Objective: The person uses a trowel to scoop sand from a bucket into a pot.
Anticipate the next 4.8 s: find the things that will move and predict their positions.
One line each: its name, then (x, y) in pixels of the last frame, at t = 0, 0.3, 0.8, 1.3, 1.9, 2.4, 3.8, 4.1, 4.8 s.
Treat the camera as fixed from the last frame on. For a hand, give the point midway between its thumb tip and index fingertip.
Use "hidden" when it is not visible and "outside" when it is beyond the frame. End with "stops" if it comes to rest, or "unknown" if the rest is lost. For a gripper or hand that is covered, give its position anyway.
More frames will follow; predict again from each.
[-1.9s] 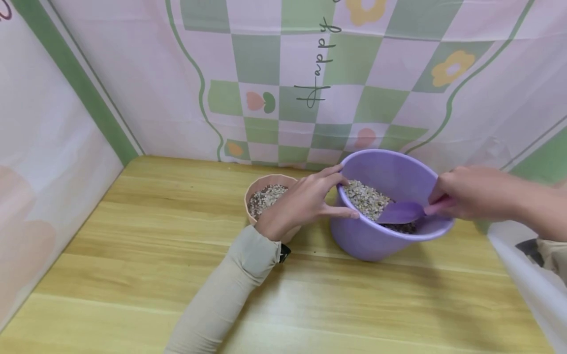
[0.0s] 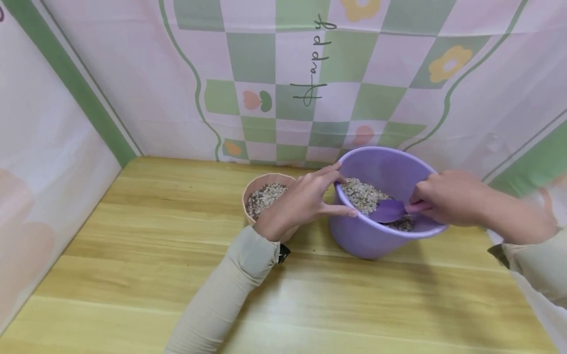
purple trowel with pink handle: (399, 209) (398, 208) (396, 207) (394, 206) (391, 205) (392, 204) (384, 201) stops
right hand: (422, 213) (422, 214) (419, 212) (418, 211) (413, 210) (414, 209) (408, 204) stops

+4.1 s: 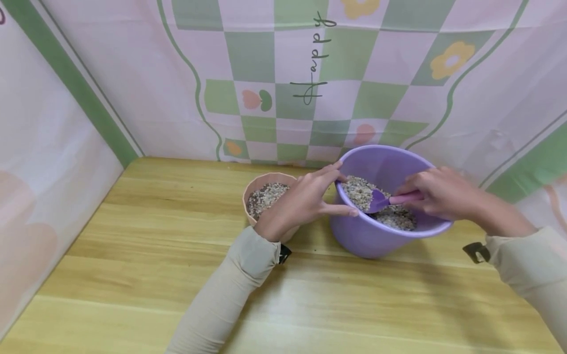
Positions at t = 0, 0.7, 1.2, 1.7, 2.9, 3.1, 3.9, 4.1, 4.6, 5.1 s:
purple trowel with pink handle: (385, 201) (385, 201) (384, 200) (385, 199) (390, 194) (394, 192) (404, 190) (407, 189) (412, 185) (410, 184)
right hand: (411, 202) (410, 202) (411, 201) (414, 200) (419, 198) (422, 198) (433, 194) (439, 194) (447, 191) (447, 189)

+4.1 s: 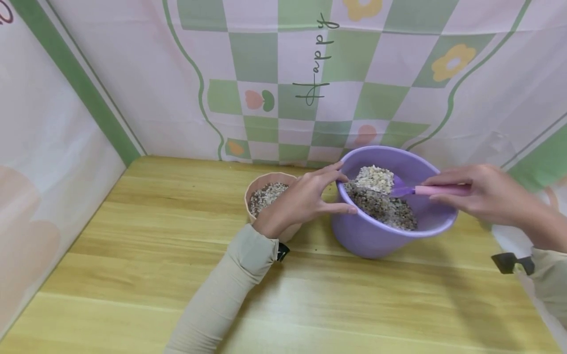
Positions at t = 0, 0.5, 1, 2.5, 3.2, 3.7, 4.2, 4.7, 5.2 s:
purple trowel with pink handle: (408, 190) (412, 186) (410, 184) (378, 185) (357, 186) (342, 192) (330, 194) (323, 194) (319, 192)
left hand: (365, 198) (363, 194) (356, 191) (285, 200) (275, 206) stops
right hand: (439, 195) (448, 192) (447, 190) (412, 191) (386, 191) (373, 195) (360, 197) (351, 197) (348, 194)

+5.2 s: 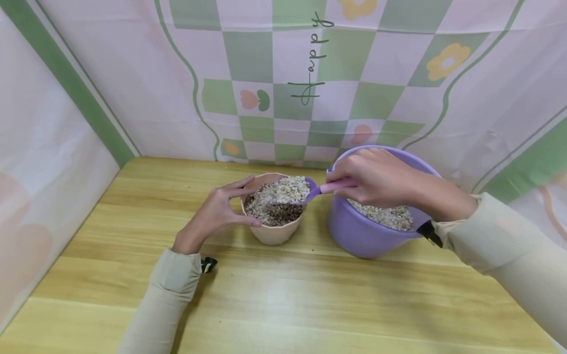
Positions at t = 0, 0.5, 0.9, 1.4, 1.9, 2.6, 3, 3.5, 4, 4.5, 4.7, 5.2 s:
purple trowel with pink handle: (315, 192) (314, 191) (313, 191) (313, 190) (318, 185) (326, 180) (340, 177) (370, 173) (393, 177) (399, 190) (402, 196) (409, 202)
right hand: (344, 193) (340, 193) (341, 196) (342, 192) (348, 188) (348, 183) (370, 184) (400, 179) (424, 184) (426, 195) (430, 198) (435, 207)

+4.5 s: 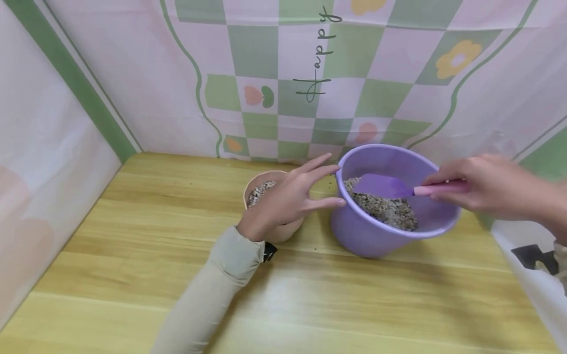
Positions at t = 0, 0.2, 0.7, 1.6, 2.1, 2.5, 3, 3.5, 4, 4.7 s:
purple trowel with pink handle: (406, 190) (409, 196) (415, 202) (420, 208) (413, 208) (409, 209) (405, 207) (403, 208) stops
left hand: (354, 185) (365, 190) (371, 194) stops
right hand: (433, 195) (437, 199) (442, 208) (445, 210) (435, 211) (432, 212) (428, 208) (422, 210) stops

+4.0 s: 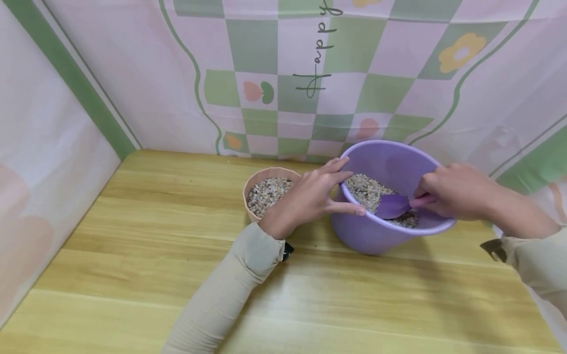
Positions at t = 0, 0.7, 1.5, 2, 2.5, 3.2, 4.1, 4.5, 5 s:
purple trowel with pink handle: (403, 205) (401, 204) (400, 203) (396, 203) (391, 202) stops
right hand: (425, 208) (421, 207) (421, 208) (418, 207) (414, 206) (413, 204) stops

